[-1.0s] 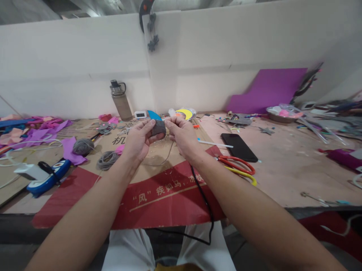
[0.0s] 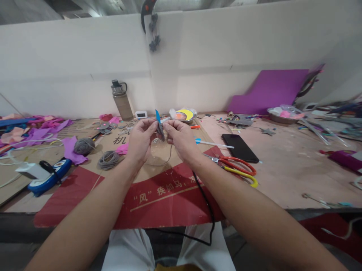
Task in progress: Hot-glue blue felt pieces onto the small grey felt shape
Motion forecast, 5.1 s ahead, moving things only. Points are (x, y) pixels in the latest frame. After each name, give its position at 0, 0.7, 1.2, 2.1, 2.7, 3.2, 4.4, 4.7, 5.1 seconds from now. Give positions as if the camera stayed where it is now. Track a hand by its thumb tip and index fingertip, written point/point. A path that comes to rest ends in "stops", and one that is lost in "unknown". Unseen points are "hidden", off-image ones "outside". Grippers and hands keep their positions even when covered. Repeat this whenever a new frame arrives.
grey felt crescent with blue tip and string: (160, 126) (162, 124) (161, 123) (163, 123) (160, 122) (161, 122) (165, 130) (166, 130) (168, 131)
left hand: (159, 121)/(156, 123) (166, 126)/(161, 121) (165, 129)/(159, 121) (166, 128)/(162, 122) (165, 128)/(161, 120) stops

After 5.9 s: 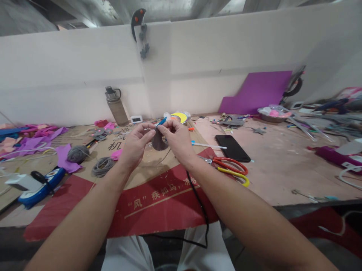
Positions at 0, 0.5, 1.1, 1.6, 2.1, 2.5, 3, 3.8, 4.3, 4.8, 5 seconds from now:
grey felt crescent with blue tip and string: (159, 137) (159, 139) (152, 138) (134, 133) (132, 133) (137, 132) (133, 136) (136, 143) stops
blue hot glue gun: hidden hidden (176, 146) (176, 146) (176, 146) (176, 146) (176, 145) (172, 119) (161, 127) (159, 128) (158, 129)
left hand: (156, 131)/(155, 129) (157, 131)/(157, 129) (148, 126)/(149, 128) (131, 121)/(131, 125) (128, 121)/(127, 126) (134, 119)/(133, 122) (132, 123)/(132, 126) (135, 129)/(136, 133) stops
right hand: (158, 125)/(162, 130) (158, 126)/(162, 131) (156, 131)/(157, 132) (140, 160)/(142, 166) (184, 157)/(181, 157) (215, 165)/(213, 165) (184, 147)/(189, 151) (173, 128)/(174, 126) (163, 142)/(164, 137) (162, 142)/(161, 137) (161, 142)/(160, 138)

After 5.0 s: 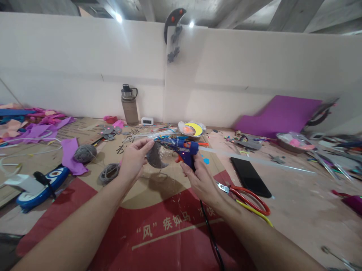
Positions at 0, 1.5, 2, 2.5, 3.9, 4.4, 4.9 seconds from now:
blue hot glue gun: (184, 148) hidden hidden hidden (197, 170) stops

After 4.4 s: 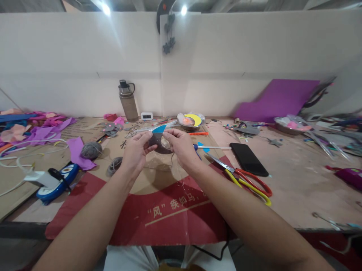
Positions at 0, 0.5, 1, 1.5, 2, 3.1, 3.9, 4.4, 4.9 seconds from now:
grey felt crescent with blue tip and string: (157, 140) (158, 141) (163, 143) (162, 144) (157, 139) (150, 133) (158, 140) stops
left hand: (152, 133)/(151, 134) (153, 133)/(151, 134) (163, 137)/(160, 132) (164, 138)/(164, 134) (158, 135)/(158, 136) (141, 127)/(140, 129) (152, 133)/(149, 134) stops
right hand: (163, 132)/(163, 136) (161, 134)/(164, 139) (163, 133)/(164, 136) (163, 136)/(160, 137) (162, 139)/(159, 137) (173, 159)/(173, 165) (164, 137)/(158, 130) (164, 137)/(160, 131) (164, 137)/(162, 134)

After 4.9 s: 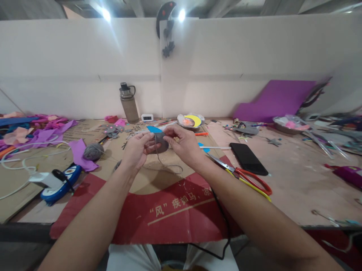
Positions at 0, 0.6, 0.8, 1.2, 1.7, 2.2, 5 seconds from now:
grey felt crescent with blue tip and string: (159, 141) (158, 136) (156, 137) (157, 137) (157, 137) (154, 136) (149, 134)
left hand: (154, 134)/(153, 134) (155, 132)/(152, 134) (152, 131)/(148, 133) (153, 131)/(150, 133) (152, 131)/(150, 133) (149, 132)/(146, 133) (147, 130)/(145, 131)
right hand: (165, 138)/(164, 135) (174, 127)/(173, 126) (199, 131)/(198, 132) (241, 146)/(256, 150) (235, 158)/(254, 156) (251, 157)/(247, 158) (206, 144)/(209, 135)

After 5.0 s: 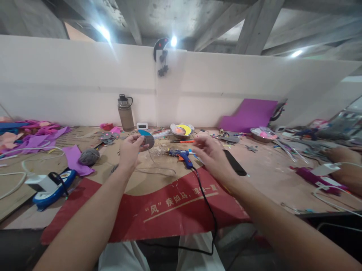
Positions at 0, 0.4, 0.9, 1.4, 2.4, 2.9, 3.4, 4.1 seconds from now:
grey felt crescent with blue tip and string: (147, 139) (142, 140) (140, 139) (141, 138) (157, 146) (155, 141) (143, 136) (143, 138)
blue hot glue gun: (183, 157) (183, 157) (183, 157) (183, 157) (183, 157) (183, 157) (181, 155) (184, 135)
left hand: (145, 135)/(143, 137) (140, 135)/(139, 137) (136, 134)/(135, 135) (140, 134)/(138, 135) (152, 140)/(152, 139) (152, 139)/(150, 139) (139, 133)/(137, 134) (141, 135)/(138, 136)

